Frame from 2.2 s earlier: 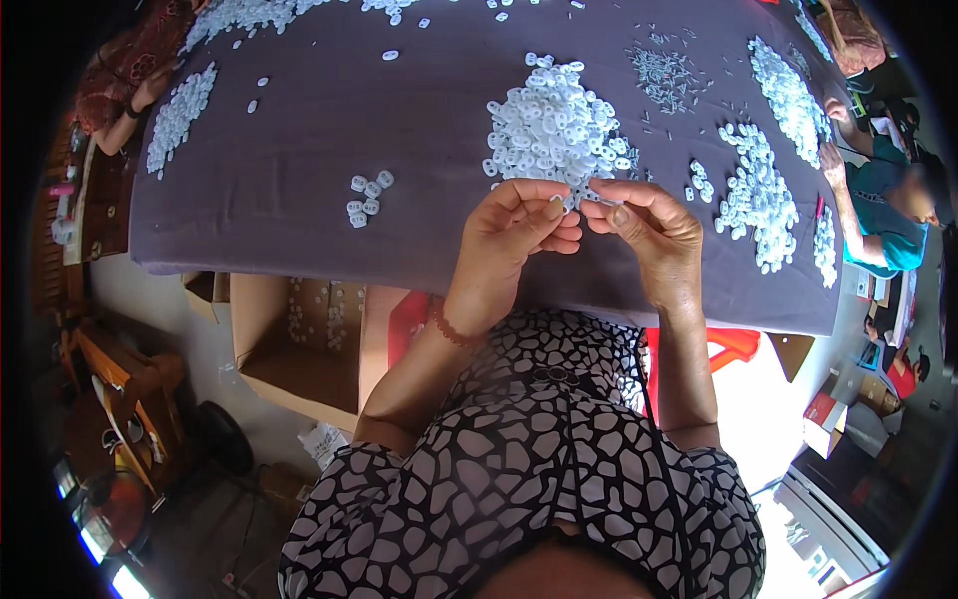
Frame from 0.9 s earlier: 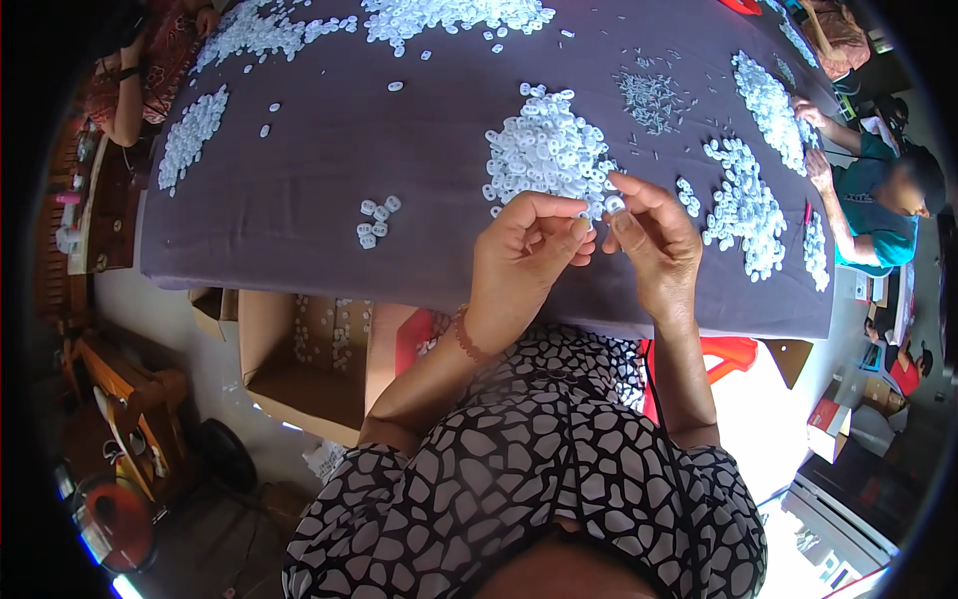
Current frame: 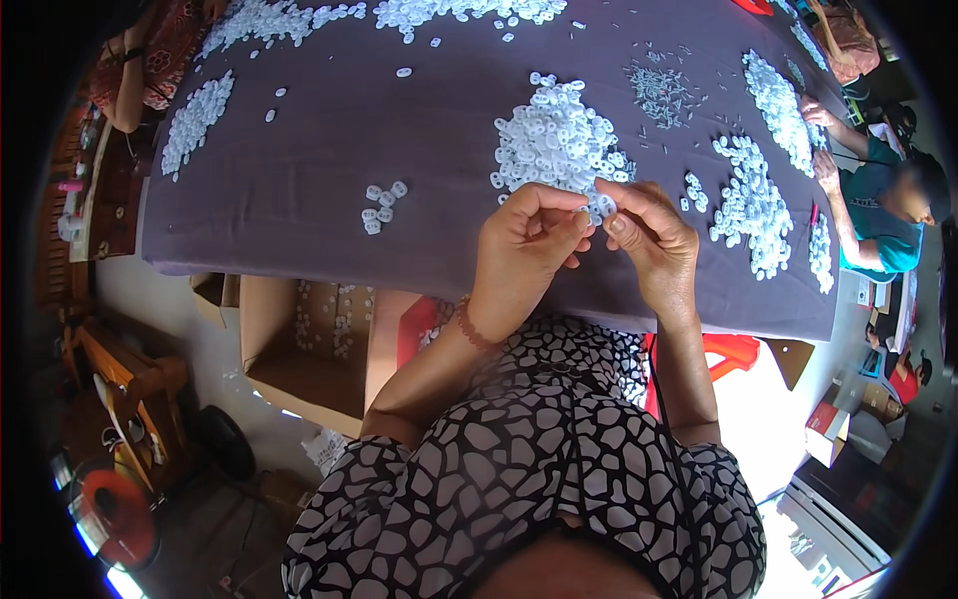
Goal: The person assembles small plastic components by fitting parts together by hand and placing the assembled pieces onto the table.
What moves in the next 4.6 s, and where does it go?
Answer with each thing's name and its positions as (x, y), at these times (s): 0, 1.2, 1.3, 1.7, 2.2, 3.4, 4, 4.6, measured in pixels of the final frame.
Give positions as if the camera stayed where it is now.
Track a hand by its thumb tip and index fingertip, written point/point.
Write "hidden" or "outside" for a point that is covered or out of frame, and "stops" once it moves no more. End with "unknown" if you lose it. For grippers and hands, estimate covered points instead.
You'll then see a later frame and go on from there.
white oval plastic piece: (603, 205) (595, 205) (596, 205) (595, 206) (592, 206) (585, 207) (582, 213) (584, 217)
right hand: (607, 218)/(603, 185) (602, 217)/(597, 185) (601, 216)/(596, 185) (598, 219)/(592, 187) (589, 229)/(592, 191) stops

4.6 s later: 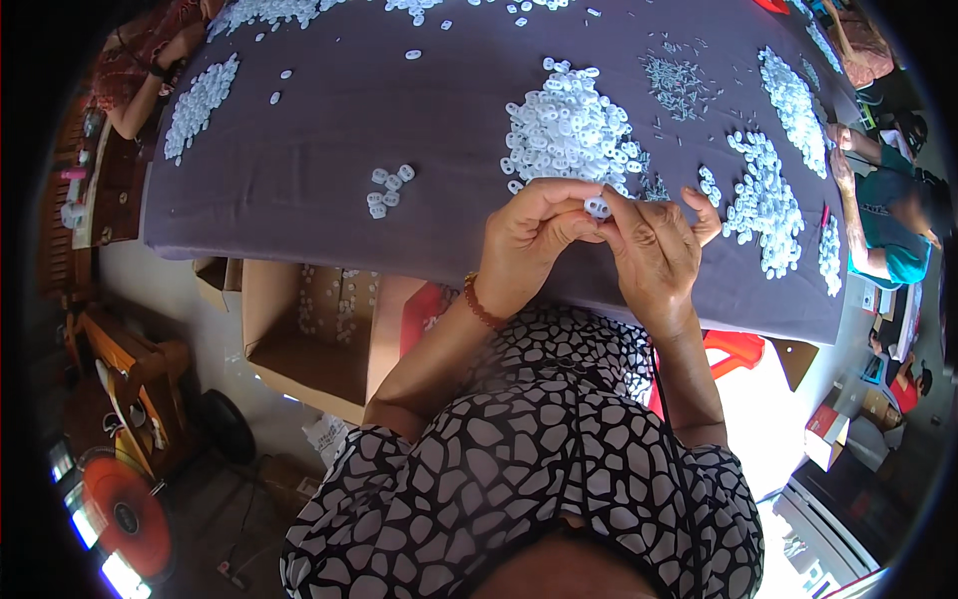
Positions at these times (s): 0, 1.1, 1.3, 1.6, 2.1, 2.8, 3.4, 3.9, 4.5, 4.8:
white oval plastic piece: (597, 207) (594, 210) (593, 215) (594, 223) (591, 222) (586, 222) (590, 224) (586, 230) (463, 195) (421, 185)
left hand: (587, 218)/(593, 190) (580, 219)/(586, 191) (579, 225)/(588, 195) (580, 233)/(591, 204) (586, 237)/(595, 218) (574, 227)/(581, 201) (574, 231)/(585, 206) (569, 236)/(578, 217) (444, 192)/(442, 182) (484, 195)/(486, 178)
right hand: (604, 223)/(613, 191) (599, 226)/(607, 194) (596, 231)/(607, 197) (598, 236)/(610, 207) (597, 239)/(609, 220) (592, 232)/(599, 204) (595, 233)/(600, 210) (591, 236)/(597, 218) (565, 238)/(563, 216) (561, 222)/(552, 207)

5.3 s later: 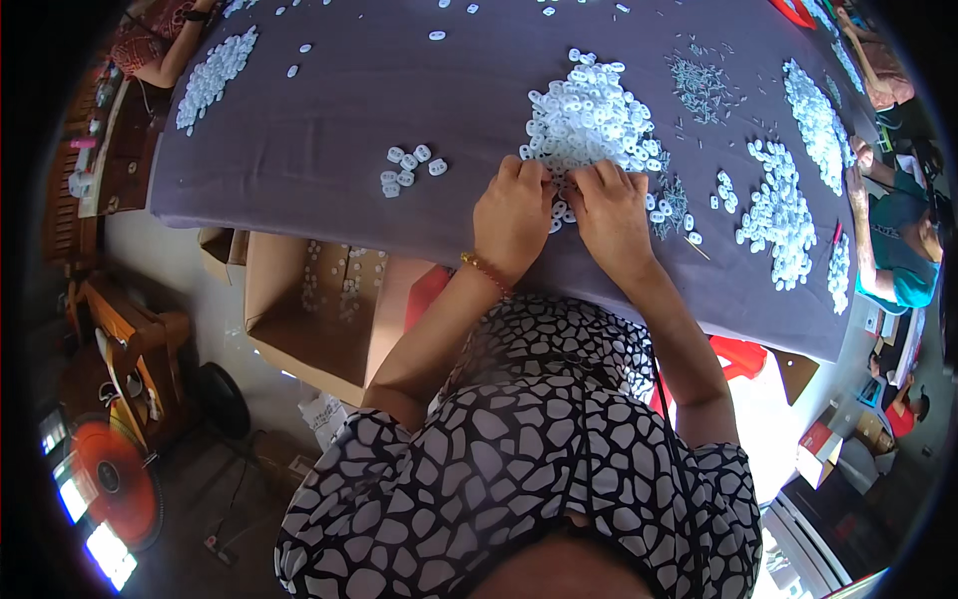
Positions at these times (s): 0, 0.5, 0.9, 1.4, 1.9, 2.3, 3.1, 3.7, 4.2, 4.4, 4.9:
left hand: (549, 184)/(542, 178) (553, 177)/(547, 174) (547, 174)/(544, 172) (532, 127)/(525, 122) (538, 123)/(529, 118) (537, 126)/(527, 123) (537, 219)/(536, 170) outside outside outside (478, 562)/(498, 521)
right hand: (576, 190)/(575, 179) (594, 173)/(591, 161) (590, 180)/(579, 165) (591, 199)/(578, 182) (610, 220)/(598, 201) (646, 242)/(641, 229) (714, 516)/(705, 504) outside outside outside/(695, 587) (657, 495)/(648, 455)

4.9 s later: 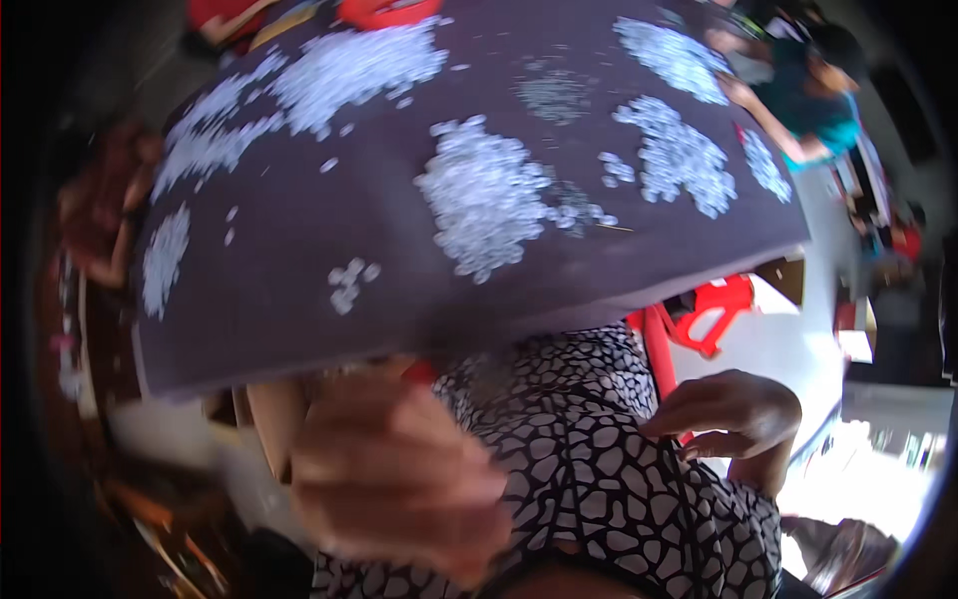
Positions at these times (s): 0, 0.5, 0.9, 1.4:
left hand: (471, 558)/(466, 509) (357, 274)/(315, 269) (378, 248)/(354, 240) (358, 242)/(341, 258)
right hand: (685, 460)/(654, 428) (583, 333)/(562, 333) (570, 319)/(552, 316) (567, 316)/(550, 311)

